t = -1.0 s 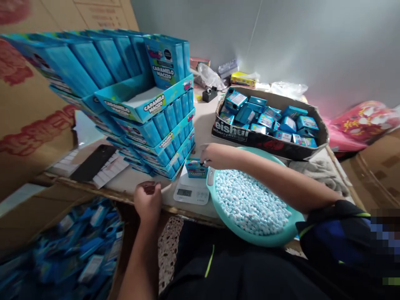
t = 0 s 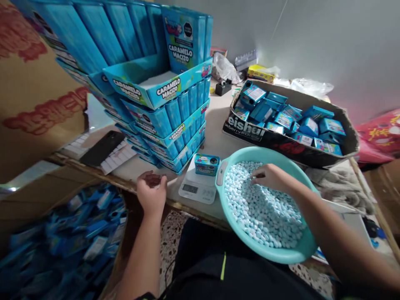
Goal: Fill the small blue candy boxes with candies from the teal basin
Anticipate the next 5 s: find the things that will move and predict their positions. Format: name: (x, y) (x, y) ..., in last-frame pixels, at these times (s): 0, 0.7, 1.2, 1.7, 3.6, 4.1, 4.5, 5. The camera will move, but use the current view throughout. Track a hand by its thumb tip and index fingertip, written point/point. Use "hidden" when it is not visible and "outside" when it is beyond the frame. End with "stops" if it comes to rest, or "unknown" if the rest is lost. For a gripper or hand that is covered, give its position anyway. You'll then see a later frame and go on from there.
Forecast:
small blue candy box: (207, 164) (207, 164) (207, 164) (207, 164) (163, 40) (163, 33) stops
left hand: (163, 175)/(151, 171) (165, 178)/(158, 174) (156, 181)/(144, 175) (158, 176)/(152, 168) (159, 95)/(152, 101) (158, 95)/(149, 99) (155, 94)/(146, 96) (170, 108)/(150, 97)
right hand: (250, 179)/(250, 181) (208, 157)/(214, 162) (204, 165)/(207, 173) (241, 183)/(238, 185) outside/(158, 7) unknown

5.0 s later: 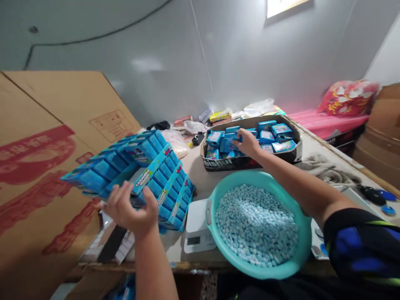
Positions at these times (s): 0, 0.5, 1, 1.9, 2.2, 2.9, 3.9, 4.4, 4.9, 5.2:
small blue candy box: (236, 143) (236, 194) (225, 186) (236, 197) (228, 199) (230, 203) (238, 201) (237, 202) (236, 200) (234, 197)
handful of blue and white candies: hidden hidden hidden hidden (243, 196) (249, 181) (239, 183) (239, 188) stops
left hand: (151, 191)/(138, 191) (249, 212)/(223, 173) (229, 185)/(220, 179) (235, 210)/(239, 185) (242, 205)/(229, 182) (243, 202)/(226, 190) (246, 204)/(236, 190) (241, 198)/(235, 188) (243, 202)/(236, 188) (243, 200)/(233, 185)

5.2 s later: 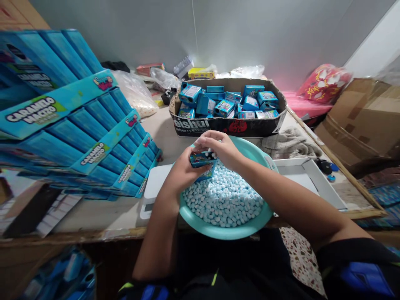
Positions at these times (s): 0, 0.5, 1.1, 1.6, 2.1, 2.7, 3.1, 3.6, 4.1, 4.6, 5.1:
small blue candy box: (203, 163) (202, 163) (200, 163) (193, 155) (196, 157) (196, 158) (204, 168) (205, 170) (205, 170) (204, 170) (201, 166)
handful of blue and white candies: hidden hidden hidden hidden hidden (206, 172) (220, 145) (210, 154) (210, 154) hidden hidden
left hand: (212, 166)/(204, 151) (210, 164)/(198, 154) (208, 163)/(197, 153) (199, 152)/(184, 146) (202, 157)/(190, 150) (203, 162)/(194, 152) (212, 170)/(205, 159) (211, 172)/(206, 156) (209, 168)/(205, 154) (209, 167)/(208, 152) (208, 164)/(199, 154)
right hand: (197, 139)/(200, 143) (200, 134)/(192, 134) (205, 139)/(198, 140) (198, 199)/(201, 173) (201, 218)/(193, 187) (204, 187)/(198, 179) (210, 137)/(215, 134) (200, 141)/(206, 140) (202, 138)/(204, 141) (194, 154)/(195, 162) unknown

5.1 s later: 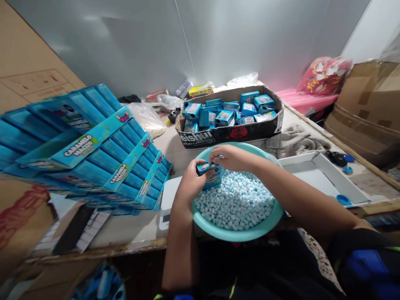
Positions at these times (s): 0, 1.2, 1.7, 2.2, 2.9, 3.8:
small blue candy box: (209, 174) (210, 175) (211, 175) (211, 176) (176, 167) (170, 187)
left hand: (215, 170)/(207, 163) (214, 172)/(207, 165) (217, 175)/(210, 166) (216, 176)/(210, 167) (179, 167)/(167, 166) (151, 197)/(153, 188)

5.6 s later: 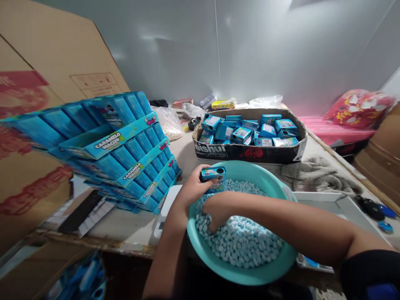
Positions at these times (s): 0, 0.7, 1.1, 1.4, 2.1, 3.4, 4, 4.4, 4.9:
handful of blue and white candies: (204, 220) (220, 166) (218, 166) (217, 167) (213, 166) (208, 172) hidden hidden hidden
right hand: (217, 233)/(210, 224) (210, 162)/(211, 162) (210, 158)/(213, 158) (212, 159)/(214, 158) (210, 162)/(212, 163) (202, 162)/(204, 170) (202, 163)/(204, 172) (199, 169)/(203, 177) (200, 171)/(205, 179)

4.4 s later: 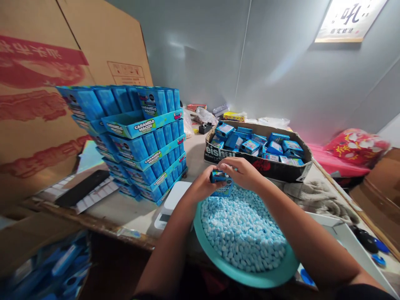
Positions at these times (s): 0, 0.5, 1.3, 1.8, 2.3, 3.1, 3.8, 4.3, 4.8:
right hand: (219, 165)/(218, 174) (221, 166)/(220, 177) (223, 162)/(220, 171) (218, 168)/(219, 181) (223, 163)/(224, 175) (224, 167)/(230, 177) (225, 164)/(234, 174) (222, 172)/(230, 179) (230, 169)/(226, 164)

